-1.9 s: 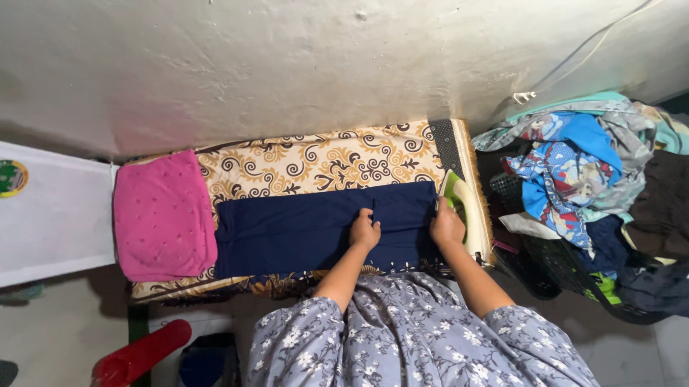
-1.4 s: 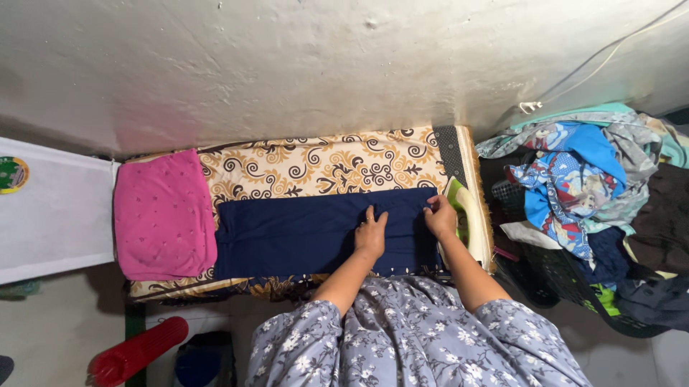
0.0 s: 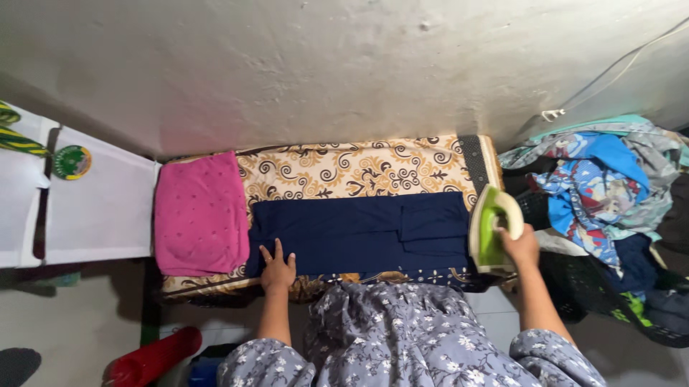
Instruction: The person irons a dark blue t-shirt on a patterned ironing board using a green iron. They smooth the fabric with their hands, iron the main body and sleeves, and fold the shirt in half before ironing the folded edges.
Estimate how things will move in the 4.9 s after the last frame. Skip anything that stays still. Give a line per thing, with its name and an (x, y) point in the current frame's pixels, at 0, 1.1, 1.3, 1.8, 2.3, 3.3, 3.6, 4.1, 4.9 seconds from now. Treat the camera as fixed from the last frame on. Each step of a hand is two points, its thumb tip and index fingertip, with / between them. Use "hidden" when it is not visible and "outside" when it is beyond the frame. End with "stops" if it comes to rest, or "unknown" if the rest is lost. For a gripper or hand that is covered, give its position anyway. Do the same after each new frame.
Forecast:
dark blue t-shirt: (360, 234) (349, 235) (345, 239) (359, 230) stops
green and white iron: (494, 227) (439, 233) (444, 229) (405, 235) (395, 236) (366, 228) (359, 217) (344, 221) (320, 228)
left hand: (292, 254)/(275, 239) (254, 233)/(247, 231) (254, 230)/(244, 229) (265, 216)/(248, 214) (286, 207)/(281, 199) (277, 227)/(267, 208) (271, 213)/(257, 203) (261, 200)/(259, 205) (267, 221)/(250, 214)
right hand: (498, 223)/(516, 221) (443, 233)/(460, 234) (448, 230)/(465, 230) (406, 238)/(423, 236) (391, 248)/(407, 242) (368, 237)/(378, 225) (360, 222)/(371, 211) (347, 227)/(354, 213) (326, 235)/(327, 220)

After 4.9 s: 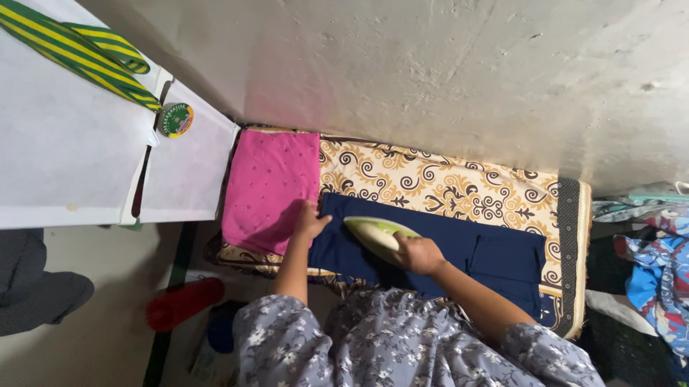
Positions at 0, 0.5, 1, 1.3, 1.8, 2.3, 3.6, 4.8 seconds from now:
dark blue t-shirt: (428, 252) (428, 252) (428, 252) (428, 252) (428, 252) (431, 262) (438, 263) (453, 263)
green and white iron: (382, 238) (371, 236) (418, 238) (433, 247) (400, 272) (455, 272) (369, 251) (462, 279)
left hand: (330, 214)/(315, 202) (331, 199)/(322, 193) (329, 200)/(324, 196) (347, 213)/(337, 196) (338, 232)/(334, 217) (336, 232)/(307, 230) (346, 220)/(335, 212) (392, 224)/(397, 215)
right hand: (394, 250)/(398, 235) (383, 248)/(386, 233) (427, 250)/(439, 239) (435, 256)/(449, 248) (410, 280)/(418, 267) (454, 276)/(470, 277) (363, 253)/(375, 250) (467, 285)/(469, 286)

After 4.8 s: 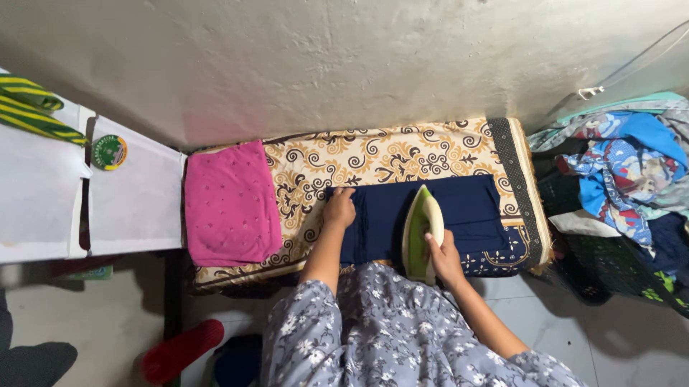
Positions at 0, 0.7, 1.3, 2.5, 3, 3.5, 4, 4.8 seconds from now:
dark blue t-shirt: (413, 219) (417, 220) (410, 219) (410, 219) (410, 219) (411, 218) (431, 215) (453, 213)
green and white iron: (423, 231) (447, 246) (389, 232) (364, 210) (390, 203) (443, 224) (510, 212) (528, 217)
left hand: (350, 201)/(353, 192) (361, 192)/(361, 185) (348, 272)/(348, 246) (338, 249)/(331, 225) (339, 250)/(331, 225) (341, 215)/(328, 217) (375, 210)/(366, 205) (489, 207)/(483, 198)
right hand: (429, 235)/(433, 236) (453, 253)/(456, 252) (392, 237)/(401, 231) (363, 210)/(377, 207) (389, 203)/(403, 202) (447, 228)/(459, 225) (512, 208)/(527, 209) (532, 216)/(544, 211)

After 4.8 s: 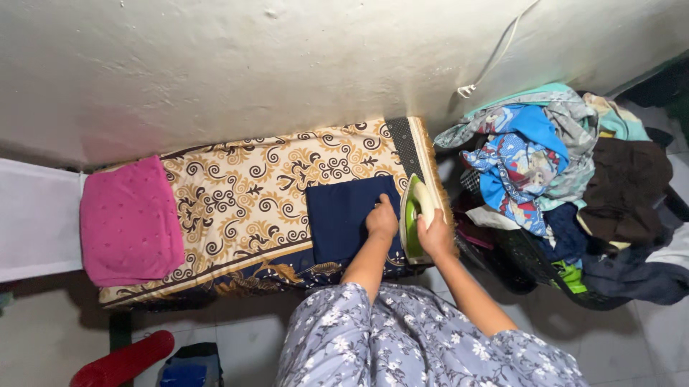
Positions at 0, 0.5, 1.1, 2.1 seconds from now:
green and white iron: (419, 217) (415, 218) (362, 228) (406, 206)
left hand: (390, 210)/(383, 201) (376, 235)/(370, 218) (331, 247)/(318, 244) (331, 251)/(327, 201)
right hand: (420, 216)/(434, 211) (416, 216)/(429, 210) (365, 233)/(378, 224) (409, 199)/(425, 198)

